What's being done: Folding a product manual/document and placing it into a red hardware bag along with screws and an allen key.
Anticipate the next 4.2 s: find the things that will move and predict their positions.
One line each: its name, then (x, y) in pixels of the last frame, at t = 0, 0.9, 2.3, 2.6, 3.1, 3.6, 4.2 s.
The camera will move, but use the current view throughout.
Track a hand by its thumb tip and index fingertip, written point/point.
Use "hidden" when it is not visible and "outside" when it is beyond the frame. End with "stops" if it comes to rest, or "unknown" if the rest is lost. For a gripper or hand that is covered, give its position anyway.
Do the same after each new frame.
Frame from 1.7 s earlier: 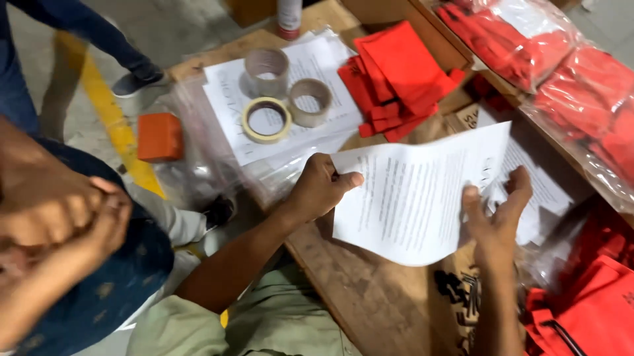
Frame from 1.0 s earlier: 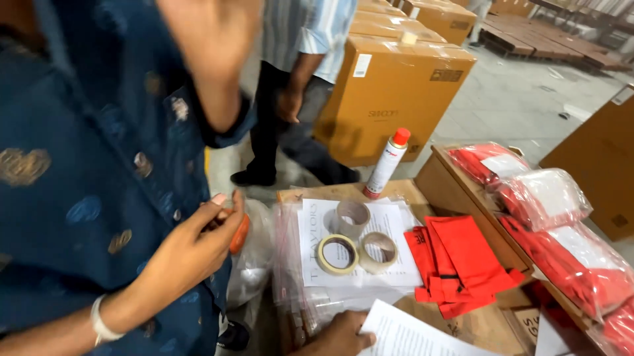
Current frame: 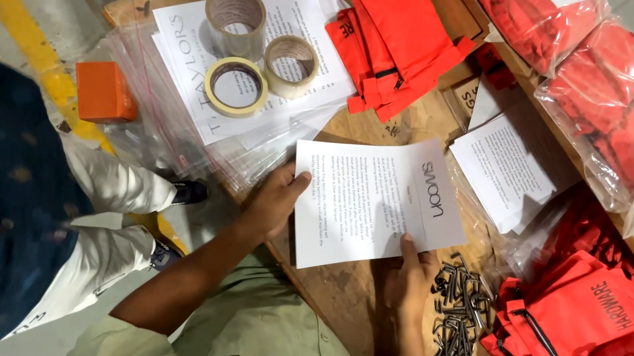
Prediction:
white printed Swoon instruction sheet: (376, 203) (345, 195) (337, 205) (333, 206) (330, 201) (353, 213) (364, 182)
left hand: (313, 178)/(326, 174) (314, 169)/(328, 168) (314, 185)/(310, 142) (304, 197)/(332, 175) (297, 194)/(326, 172) (326, 181)/(372, 167) (334, 230)/(349, 208)
right hand: (405, 238)/(406, 222) (353, 246)/(337, 220) (342, 211)/(363, 178) (346, 190)/(363, 161) (362, 237)/(369, 209) (372, 231)/(392, 207) (387, 212)/(410, 185)

